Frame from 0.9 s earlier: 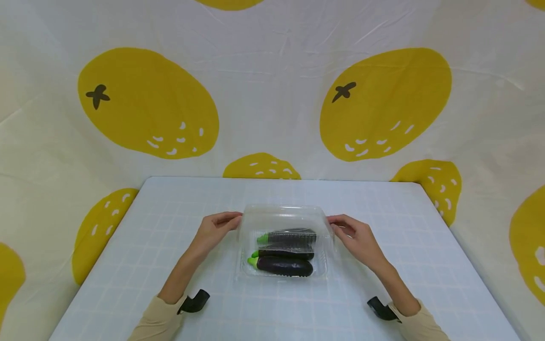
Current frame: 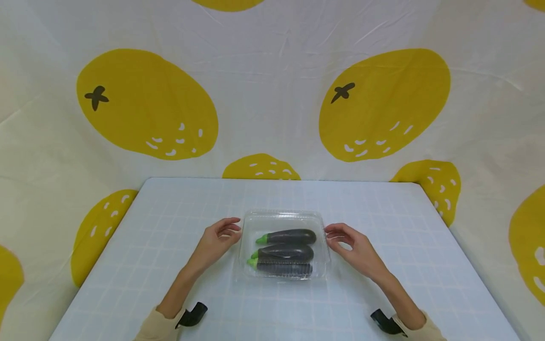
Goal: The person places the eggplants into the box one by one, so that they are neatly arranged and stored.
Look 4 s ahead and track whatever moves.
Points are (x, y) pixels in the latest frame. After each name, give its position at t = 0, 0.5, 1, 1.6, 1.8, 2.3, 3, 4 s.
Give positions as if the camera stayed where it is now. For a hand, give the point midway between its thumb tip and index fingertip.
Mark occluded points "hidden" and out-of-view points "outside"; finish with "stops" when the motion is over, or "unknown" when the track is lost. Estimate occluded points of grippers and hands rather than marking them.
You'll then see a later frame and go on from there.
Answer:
left hand: (239, 229) (237, 237) (237, 257) (236, 276) stops
right hand: (326, 239) (326, 244) (329, 256) (330, 274) (329, 281) stops

